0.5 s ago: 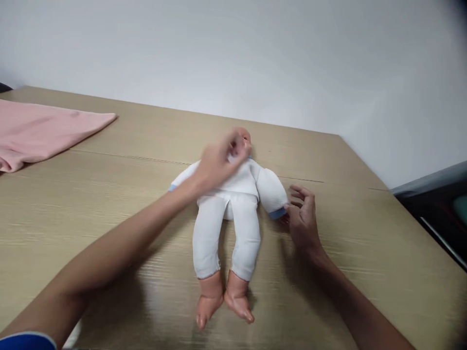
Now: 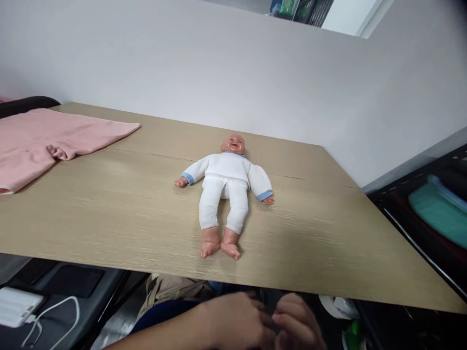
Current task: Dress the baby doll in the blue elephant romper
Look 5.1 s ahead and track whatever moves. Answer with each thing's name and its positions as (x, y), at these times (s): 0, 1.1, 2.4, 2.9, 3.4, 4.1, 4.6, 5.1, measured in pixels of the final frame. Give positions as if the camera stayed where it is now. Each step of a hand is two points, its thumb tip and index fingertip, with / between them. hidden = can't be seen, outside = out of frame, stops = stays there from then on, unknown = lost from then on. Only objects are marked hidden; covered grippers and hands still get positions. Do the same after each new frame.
blue elephant romper: hidden (228, 345) (203, 325) (231, 279) (230, 247) (216, 240) (221, 227) (221, 238)
left hand: outside (222, 337)/(225, 332) outside/(170, 345) (217, 248)/(230, 200) (216, 239)/(218, 215) (192, 231)/(208, 225) (207, 185)/(219, 195) (198, 219)/(209, 221)

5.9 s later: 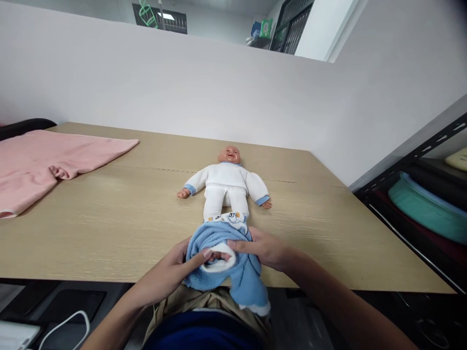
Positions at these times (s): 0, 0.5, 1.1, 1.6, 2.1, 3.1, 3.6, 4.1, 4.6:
blue elephant romper: (225, 255) (222, 251) (223, 246) (232, 230) (238, 231) (248, 235) (243, 225) (242, 226) (252, 241)
left hand: (214, 250)/(219, 242) (207, 258)/(211, 245) (203, 241)/(206, 230) (208, 219)/(208, 214) (227, 223)/(228, 204) (239, 233)/(240, 230) (235, 226)/(238, 223) (255, 228)/(252, 227) (246, 237)/(248, 224)
right hand: (224, 245)/(217, 244) (230, 250)/(219, 234) (225, 248)/(220, 237) (224, 222)/(227, 211) (247, 217)/(239, 211) (264, 224)/(258, 228) (265, 226)/(252, 224) (264, 227)/(266, 221) (261, 254)/(259, 243)

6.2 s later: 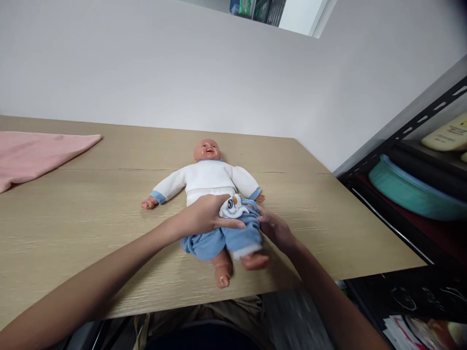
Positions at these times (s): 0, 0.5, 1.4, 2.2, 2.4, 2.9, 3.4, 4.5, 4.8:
baby doll in white clothes: (210, 188) (210, 185) (210, 185) (214, 183) (214, 181) (211, 177) (212, 176) (198, 168) (200, 178)
blue elephant romper: (228, 231) (220, 217) (211, 197) (215, 202) (214, 197) (212, 191) (213, 193) (201, 189) (199, 187)
left hand: (247, 224)/(230, 214) (201, 211)/(199, 206) (195, 174)/(194, 179) (186, 182)/(187, 184) (189, 177)/(193, 180) (193, 167)/(193, 175) (189, 172)/(190, 175) (169, 162)/(172, 169) (167, 162)/(170, 169)
right hand: (252, 211)/(239, 209) (233, 187)/(234, 191) (221, 175)/(219, 176) (236, 182)/(233, 186) (233, 180)/(234, 184) (224, 168)/(227, 174) (237, 173)/(234, 177) (197, 147)/(191, 147) (169, 167)/(156, 165)

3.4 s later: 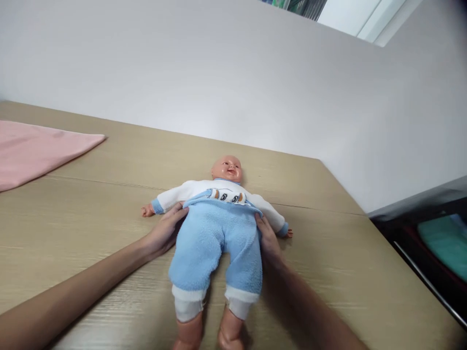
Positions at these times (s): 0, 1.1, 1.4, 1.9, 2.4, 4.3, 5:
baby doll in white clothes: (222, 213) (207, 210) (207, 209) (206, 208) (200, 213) (217, 220) (215, 220)
blue elephant romper: (220, 236) (206, 236) (204, 233) (204, 236) (198, 238) (222, 242) (219, 244)
left hand: (194, 207)/(195, 206) (171, 194)/(174, 199) (168, 194)/(171, 200) (172, 210)/(174, 208) (163, 195)/(165, 197) (200, 182)/(202, 185) (189, 210)/(194, 193)
right hand: (254, 213)/(248, 212) (209, 179)/(201, 178) (171, 191)/(156, 188) (188, 181)/(170, 179) (179, 192)/(172, 187) (217, 181)/(224, 185) (245, 214)/(242, 210)

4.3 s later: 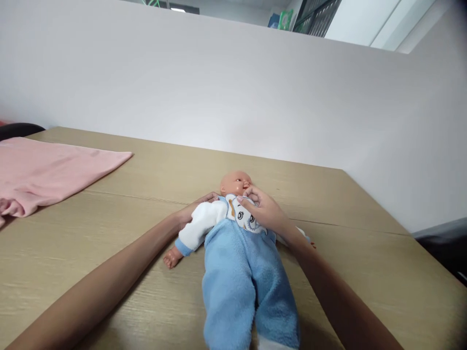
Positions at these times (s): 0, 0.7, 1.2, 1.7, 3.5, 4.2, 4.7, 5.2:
blue elephant romper: (244, 264) (242, 266) (241, 264) (240, 266) (243, 267) (241, 271) stops
left hand: (218, 197)/(220, 201) (211, 228)/(215, 209) (207, 217)/(210, 206) (275, 233)/(273, 228) (270, 212)/(265, 213) (262, 208)/(261, 207) (251, 210)/(260, 207) (254, 210)/(261, 209)
right hand: (238, 198)/(244, 202) (268, 233)/(263, 228) (287, 242)/(287, 230) (307, 242)/(310, 231) unknown

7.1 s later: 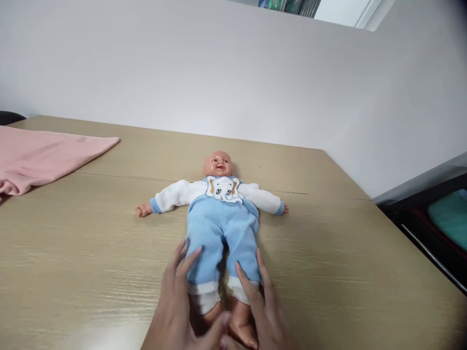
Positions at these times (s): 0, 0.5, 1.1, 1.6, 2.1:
baby doll in white clothes: (223, 208) (222, 211) (222, 212) (225, 214) (212, 195)
blue elephant romper: (223, 227) (222, 234) (223, 234) (222, 236) (205, 229)
right hand: (225, 327)/(238, 270) (255, 312)/(247, 294) (272, 227)/(281, 199) (277, 184)/(272, 171) (234, 178)/(235, 176)

